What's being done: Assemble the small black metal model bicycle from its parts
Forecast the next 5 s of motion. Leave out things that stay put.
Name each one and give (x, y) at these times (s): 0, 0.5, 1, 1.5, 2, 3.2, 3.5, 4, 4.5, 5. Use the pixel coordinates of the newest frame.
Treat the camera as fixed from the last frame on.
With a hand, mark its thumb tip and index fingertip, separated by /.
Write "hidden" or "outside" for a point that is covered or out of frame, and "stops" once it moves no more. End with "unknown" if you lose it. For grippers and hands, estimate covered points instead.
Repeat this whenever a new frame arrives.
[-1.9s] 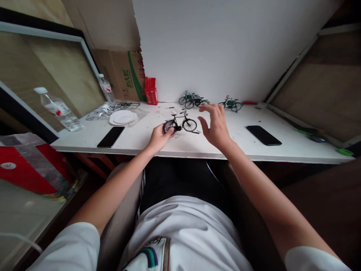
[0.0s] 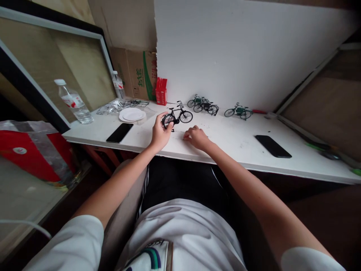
small black metal model bicycle: (177, 117) (177, 118) (177, 118) (177, 118) (187, 123) (191, 126) stops
left hand: (175, 122)/(168, 111) (175, 122)/(169, 112) (173, 122)/(168, 113) (174, 123)/(169, 114) (183, 129)/(180, 118) (189, 132)/(185, 120) (188, 131)/(184, 120) (184, 125)/(184, 121) (184, 124)/(184, 122) (183, 124)/(183, 124)
right hand: (186, 137)/(185, 139) (183, 137)/(182, 137) (185, 135)/(186, 136) (191, 128)/(192, 130) (190, 126)/(190, 123) (193, 127)/(190, 125) (189, 133)/(185, 128) (188, 134)/(182, 131) (187, 135)/(181, 132) (185, 137)/(181, 136)

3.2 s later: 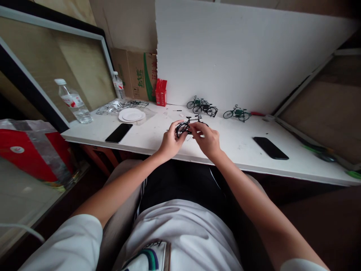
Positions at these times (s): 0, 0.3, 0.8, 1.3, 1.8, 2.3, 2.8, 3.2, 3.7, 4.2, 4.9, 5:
left hand: (188, 133)/(184, 121) (187, 132)/(183, 121) (183, 126)/(183, 122) (183, 125)/(183, 123) (182, 125)/(182, 125) (184, 125)/(183, 125) (184, 125)/(184, 124) (184, 125)/(183, 124) (185, 125)/(184, 124) (184, 125)/(184, 123) stops
right hand: (192, 128)/(189, 126) (188, 134)/(184, 129) (187, 135)/(181, 132) (186, 136)/(180, 133) (184, 138)/(180, 136) (184, 138)/(180, 136) (185, 137)/(181, 136) (185, 137)/(180, 136) (185, 138)/(180, 136) (184, 137)/(182, 137) (183, 133)/(184, 134) (182, 134)/(183, 133)

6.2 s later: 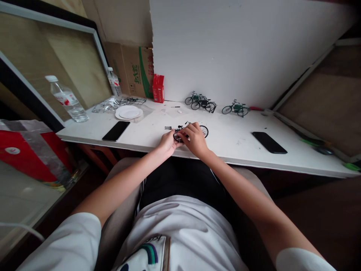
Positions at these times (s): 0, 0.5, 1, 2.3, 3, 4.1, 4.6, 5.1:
small black metal model bicycle: (189, 132) (186, 130) (186, 125) (190, 123) (189, 124) (189, 124) (192, 126) (191, 127)
left hand: (175, 130)/(178, 130) (172, 129)/(175, 128) (173, 121)/(172, 125) (179, 124)/(178, 123) (179, 125)/(179, 124) stops
right hand: (179, 133)/(178, 134) (175, 142)/(174, 135) (182, 130)/(180, 131) (186, 121)/(183, 131) (186, 121)/(181, 131) (184, 123)/(181, 133) (181, 126)/(180, 138) (183, 122)/(179, 135)

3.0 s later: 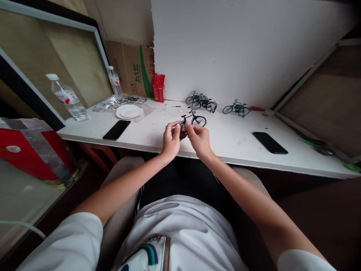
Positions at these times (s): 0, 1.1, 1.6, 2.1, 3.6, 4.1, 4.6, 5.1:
left hand: (180, 124)/(180, 123) (179, 124)/(179, 124) (178, 123)/(180, 125) (178, 122)/(180, 124) (176, 122)/(179, 129) (177, 123)/(179, 131) (180, 123)/(179, 133) (181, 122)/(180, 128)
right hand: (187, 120)/(182, 131) (185, 123)/(182, 133) (182, 125)/(181, 138) (184, 122)/(180, 134) (183, 124)/(179, 136) (182, 126)/(179, 138) (181, 127)/(180, 139) (184, 125)/(180, 141)

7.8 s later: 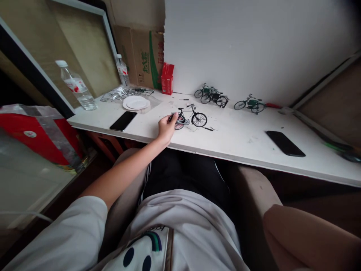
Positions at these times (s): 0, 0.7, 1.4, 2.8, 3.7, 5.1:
small black metal model bicycle: hidden (184, 118) (184, 118) (189, 121) (192, 123) (194, 122)

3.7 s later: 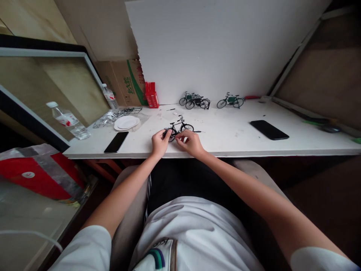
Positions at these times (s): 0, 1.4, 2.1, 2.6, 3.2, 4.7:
left hand: (172, 130)/(172, 133) (176, 136)/(172, 129) (181, 138)/(177, 131) stops
right hand: (177, 139)/(175, 139) (179, 136)/(177, 137) (182, 131)/(185, 143) (180, 135)/(182, 139) (181, 131)/(184, 143) (180, 132)/(184, 140)

